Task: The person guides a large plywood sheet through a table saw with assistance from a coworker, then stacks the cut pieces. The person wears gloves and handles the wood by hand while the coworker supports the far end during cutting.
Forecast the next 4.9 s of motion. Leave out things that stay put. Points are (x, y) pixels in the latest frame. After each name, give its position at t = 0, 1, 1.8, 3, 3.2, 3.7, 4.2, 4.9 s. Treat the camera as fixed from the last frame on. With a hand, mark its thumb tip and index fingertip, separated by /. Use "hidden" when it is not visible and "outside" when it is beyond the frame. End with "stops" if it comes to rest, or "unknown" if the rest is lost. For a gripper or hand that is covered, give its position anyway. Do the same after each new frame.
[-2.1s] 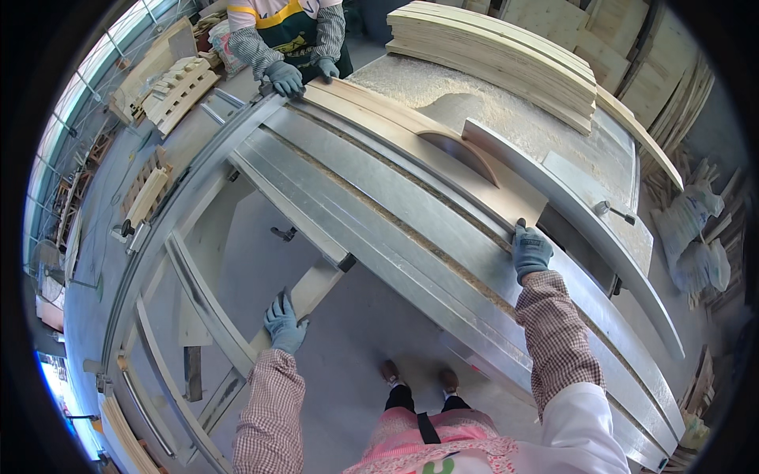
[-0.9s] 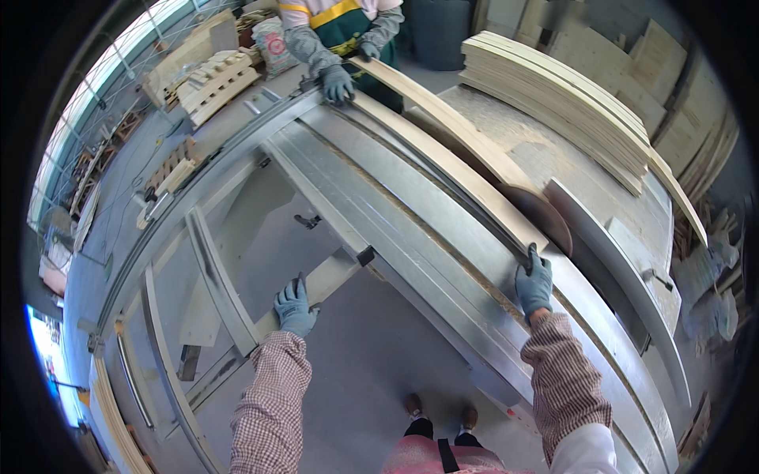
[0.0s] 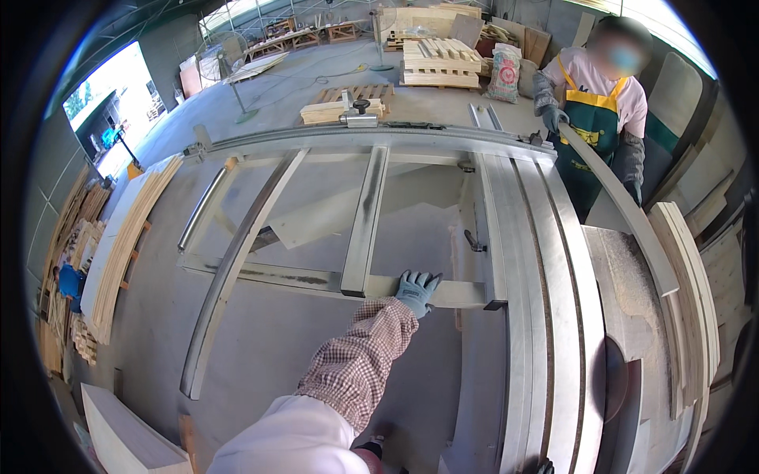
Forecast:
metal sliding saw table with frame: (486, 231) (507, 252) (505, 247) (495, 245) (501, 237) (501, 236) (502, 241) (490, 232)
left hand: (429, 309)/(439, 274) (424, 307)/(428, 274) (419, 317)/(428, 276) (331, 270)/(322, 282) (328, 269)/(319, 278) (323, 283)/(315, 284) (325, 282)/(319, 286) (330, 287)/(327, 289)
right hand: outside/(550, 462) outside/(543, 463) outside/(540, 467) (548, 448)/(572, 445) (543, 451)/(569, 449) (548, 448)/(562, 452) (549, 450)/(561, 454) (563, 408)/(577, 408)

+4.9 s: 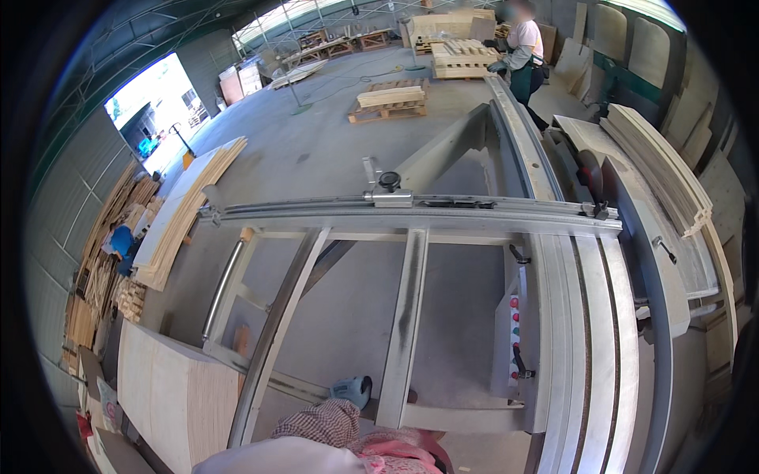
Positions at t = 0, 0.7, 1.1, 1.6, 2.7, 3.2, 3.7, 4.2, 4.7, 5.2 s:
left hand: (368, 386)/(366, 384) (375, 379)/(372, 377) (381, 391)/(377, 379) outside outside outside outside unknown
right hand: outside (570, 465)/(584, 460) (559, 450)/(573, 442) (510, 430)/(521, 417) (316, 464)/(321, 450) outside outside unknown

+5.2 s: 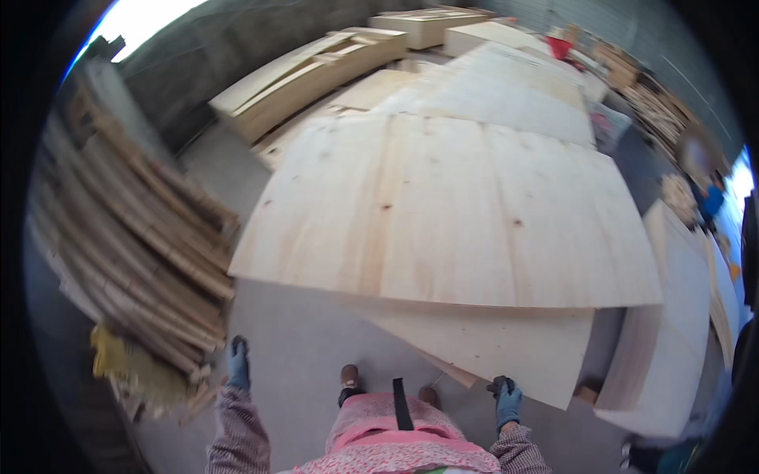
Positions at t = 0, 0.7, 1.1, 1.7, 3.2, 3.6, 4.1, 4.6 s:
large knotted plywood sheet: (445, 207) (481, 216) (464, 216) (439, 241) (438, 424) (424, 462) outside outside
left hand: (240, 337)/(240, 332) (246, 250)/(256, 259) (253, 280)/(263, 290) (267, 324)/(282, 342) (248, 384)/(253, 400) (236, 420)/(245, 427) (253, 408)/(278, 416) (358, 432)/(360, 426)
right hand: (502, 377)/(499, 378) (400, 446)/(410, 445) (354, 473)/(359, 470) (317, 467)/(320, 464) (234, 374)/(249, 373) (232, 399)/(242, 392) outside outside

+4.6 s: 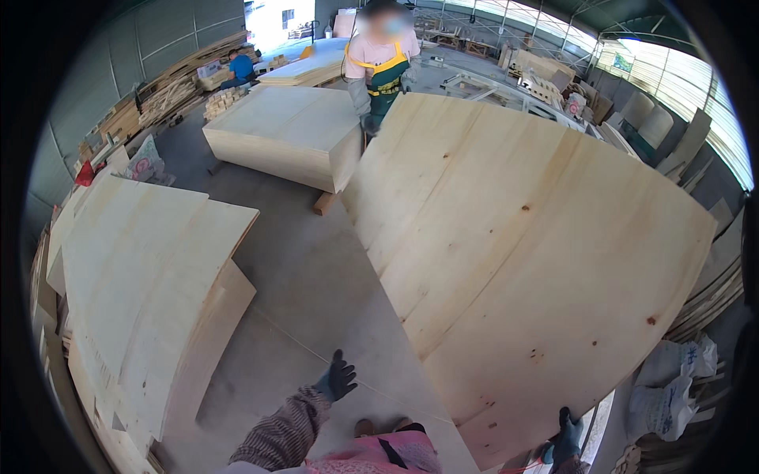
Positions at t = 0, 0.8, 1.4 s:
large knotted plywood sheet: (504, 243) (541, 189) (472, 226)
left hand: (340, 352)/(348, 362) (597, 296)/(562, 260) (580, 322)/(561, 277)
right hand: (566, 408)/(567, 404) (585, 387)/(591, 382) (526, 319)/(527, 315)

